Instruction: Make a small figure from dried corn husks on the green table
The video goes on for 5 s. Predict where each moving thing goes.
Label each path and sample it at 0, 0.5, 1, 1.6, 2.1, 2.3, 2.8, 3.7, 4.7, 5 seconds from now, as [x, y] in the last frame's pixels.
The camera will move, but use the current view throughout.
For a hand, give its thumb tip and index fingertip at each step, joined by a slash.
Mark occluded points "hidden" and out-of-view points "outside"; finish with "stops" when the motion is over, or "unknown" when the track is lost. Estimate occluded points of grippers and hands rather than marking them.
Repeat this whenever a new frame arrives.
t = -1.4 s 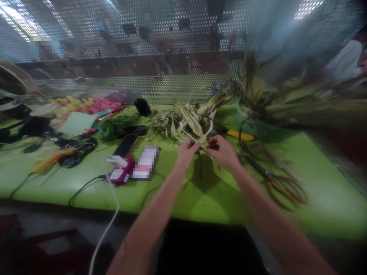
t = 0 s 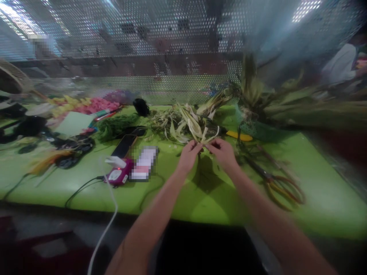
small corn husk figure on a thin stem: [203, 144] [203, 144] [205, 145] [206, 146] [205, 146] [205, 146] [204, 148] [202, 151] [193, 151] [196, 151]
left hand: [202, 145]/[202, 147] [202, 147]/[202, 150] [208, 151]/[205, 154] [206, 152]/[210, 154] [207, 154]/[209, 153] [205, 153]/[205, 154] [202, 154]/[203, 153] [203, 157]/[205, 154] [196, 142]/[193, 144] [198, 143]/[196, 145]
right hand: [205, 145]/[208, 148] [207, 144]/[208, 144] [207, 145]/[206, 145] [209, 142]/[209, 140] [206, 145]/[208, 146] [205, 147]/[206, 147] [207, 150]/[207, 152] [206, 154]/[199, 152] [196, 158]/[192, 158] [201, 152]/[198, 151]

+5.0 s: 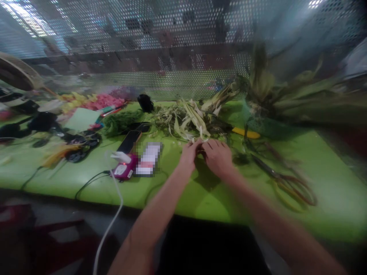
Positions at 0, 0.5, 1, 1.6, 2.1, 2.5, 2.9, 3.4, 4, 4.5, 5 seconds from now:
small corn husk figure on a thin stem: [200, 148] [199, 146] [206, 143] [206, 143] [212, 143] [212, 145] [212, 145] [218, 145] [211, 144] [210, 141] [207, 142]
left hand: [203, 139]/[200, 142] [200, 138]/[198, 139] [208, 141]/[204, 144] [206, 137]/[200, 143] [211, 140]/[209, 146] [215, 151]/[217, 151] [217, 154]/[218, 154] [219, 151]/[222, 155] [212, 146]/[213, 145] [209, 145]/[211, 145] [207, 140]/[204, 147]
right hand: [206, 149]/[202, 148] [203, 154]/[201, 155] [209, 143]/[210, 146] [212, 142]/[213, 144] [215, 138]/[217, 140] [213, 142]/[214, 130] [212, 142]/[213, 141] [221, 134]/[222, 134] [212, 142]/[215, 137] [213, 140]/[217, 136] [205, 147]/[207, 146]

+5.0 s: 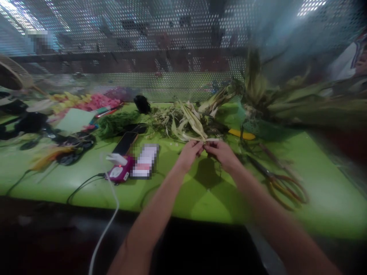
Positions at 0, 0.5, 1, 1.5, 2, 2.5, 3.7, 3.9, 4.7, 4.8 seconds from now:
small corn husk figure on a thin stem: [204, 144] [203, 144] [204, 145] [208, 146] [209, 148] [213, 149] [199, 145] [203, 143] [207, 144] [208, 145]
left hand: [205, 141]/[201, 149] [203, 140]/[199, 148] [202, 140]/[201, 148] [212, 150]/[213, 151] [212, 157]/[213, 156] [218, 158]/[215, 161] [199, 138]/[200, 142] [202, 141]/[202, 144] [209, 148]/[211, 148] [211, 149]/[212, 149]
right hand: [202, 148]/[204, 148] [206, 146]/[208, 151] [208, 145]/[211, 151] [209, 143]/[213, 144] [206, 148]/[209, 144] [210, 141]/[214, 144] [201, 151]/[207, 157] [210, 140]/[213, 146] [213, 139]/[213, 142] [211, 140]/[211, 142]

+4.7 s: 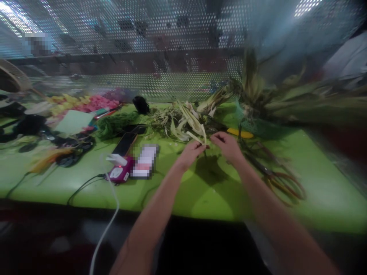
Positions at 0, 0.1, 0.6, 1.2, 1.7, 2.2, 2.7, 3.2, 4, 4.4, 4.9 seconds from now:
small corn husk figure on a thin stem: [205, 143] [207, 144] [207, 143] [202, 142] [200, 144] [198, 142] [197, 145] [206, 143] [206, 145] [206, 142] [204, 143]
left hand: [208, 147]/[209, 147] [209, 148]/[211, 148] [207, 143]/[208, 147] [203, 140]/[200, 142] [202, 141]/[197, 146] [199, 140]/[196, 140] [201, 144]/[199, 142] [206, 145]/[206, 145] [207, 150]/[203, 152] [205, 146]/[205, 144] [204, 144]/[202, 144]
right hand: [211, 138]/[211, 141] [210, 139]/[210, 141] [214, 135]/[215, 136] [201, 145]/[204, 146] [202, 148]/[203, 148] [206, 147]/[203, 142] [199, 153]/[195, 153] [208, 141]/[212, 143] [208, 144]/[207, 144] [209, 140]/[212, 139] [204, 145]/[209, 146]

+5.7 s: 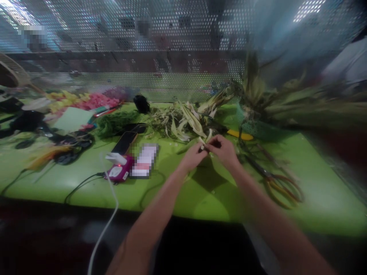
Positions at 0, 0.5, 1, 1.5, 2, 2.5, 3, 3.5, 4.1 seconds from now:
right hand: [205, 145]/[209, 145] [213, 138]/[214, 141] [208, 146]/[207, 146] [208, 150]/[204, 153] [210, 148]/[204, 150] [208, 148]/[204, 150] [207, 149]/[203, 148] [208, 151]/[201, 151] [209, 150]/[204, 152]

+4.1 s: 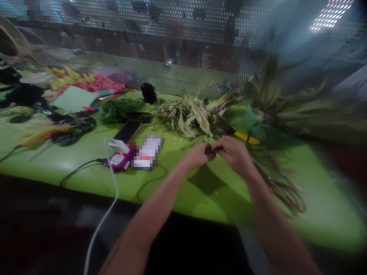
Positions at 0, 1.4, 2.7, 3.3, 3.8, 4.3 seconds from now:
left hand: [213, 156]/[211, 156] [214, 156]/[213, 157] [218, 152]/[213, 150] [207, 137]/[208, 135] [208, 138]/[208, 138] [211, 140]/[208, 144]
right hand: [217, 150]/[212, 150] [217, 148]/[214, 149] [212, 152]/[204, 144] [207, 149]/[206, 146] [210, 151]/[209, 152] [214, 143]/[215, 148]

